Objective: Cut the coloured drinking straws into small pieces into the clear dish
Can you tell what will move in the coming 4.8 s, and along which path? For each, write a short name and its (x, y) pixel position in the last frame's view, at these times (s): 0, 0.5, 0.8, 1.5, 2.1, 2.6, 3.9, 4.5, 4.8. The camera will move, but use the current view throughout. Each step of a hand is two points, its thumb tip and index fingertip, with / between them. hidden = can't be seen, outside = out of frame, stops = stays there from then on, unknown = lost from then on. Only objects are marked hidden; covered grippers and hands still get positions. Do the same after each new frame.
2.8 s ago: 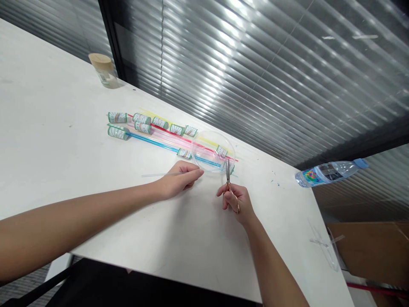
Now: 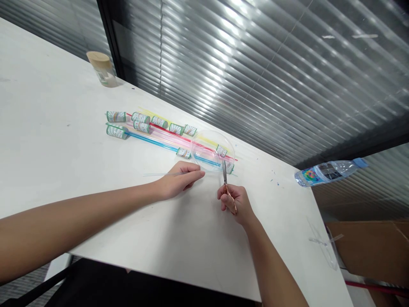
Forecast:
left hand: (204, 173)/(187, 183) (204, 173)/(188, 183) (204, 171)/(188, 183) (206, 174)/(195, 185) (206, 176)/(196, 186) (207, 176)/(196, 186) (203, 169)/(190, 188) (202, 170)/(191, 184) (205, 175)/(193, 188)

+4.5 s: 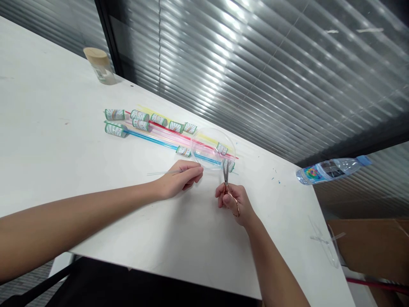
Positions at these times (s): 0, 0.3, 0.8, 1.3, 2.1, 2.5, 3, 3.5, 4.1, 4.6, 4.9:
pale translucent drinking straw: (187, 170) (189, 173) (190, 175) (190, 174) (190, 174) (190, 174) (189, 173) (190, 174) (190, 173) (192, 177) (192, 177)
left hand: (203, 168)/(192, 182) (206, 173)/(193, 186) (208, 176)/(195, 188) (208, 174)/(195, 187) (208, 175)/(198, 186) (207, 174)/(198, 186) (207, 172)/(198, 187) (207, 172)/(197, 186) (208, 173)/(198, 187) (209, 178)/(200, 188) (210, 178)/(200, 188)

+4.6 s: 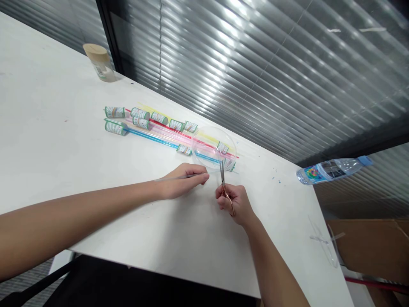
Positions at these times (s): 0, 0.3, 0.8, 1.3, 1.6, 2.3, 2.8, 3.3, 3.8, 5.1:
pale translucent drinking straw: (192, 176) (192, 176) (192, 170) (192, 169) (193, 170) (193, 173) (194, 173) (193, 170) (194, 166) (195, 165)
left hand: (210, 177)/(200, 187) (210, 177)/(200, 187) (206, 170)/(195, 186) (205, 167)/(194, 183) (205, 171)/(196, 184) (208, 173)/(197, 185) (209, 174)/(197, 186) (206, 169)/(191, 184) (204, 168)/(188, 183) (203, 165)/(187, 178)
right hand: (216, 198)/(220, 203) (215, 198)/(220, 202) (217, 194)/(222, 201) (221, 191)/(221, 199) (221, 193)/(220, 200) (218, 194)/(220, 201) (216, 195)/(221, 202) (216, 191)/(222, 200) (218, 192)/(222, 201) (210, 187)/(214, 198)

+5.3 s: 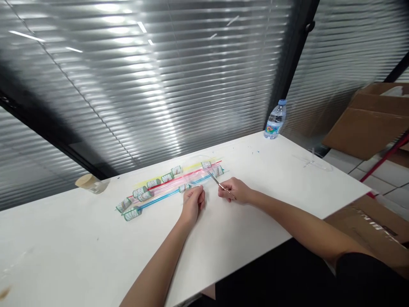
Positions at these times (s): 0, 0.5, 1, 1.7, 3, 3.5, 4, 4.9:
right hand: (216, 194)/(226, 198) (216, 197)/(225, 198) (216, 196)/(225, 199) (216, 197)/(225, 201) (215, 203)/(224, 202) (215, 202)/(224, 201) (215, 202)/(224, 201) (214, 195)/(224, 197)

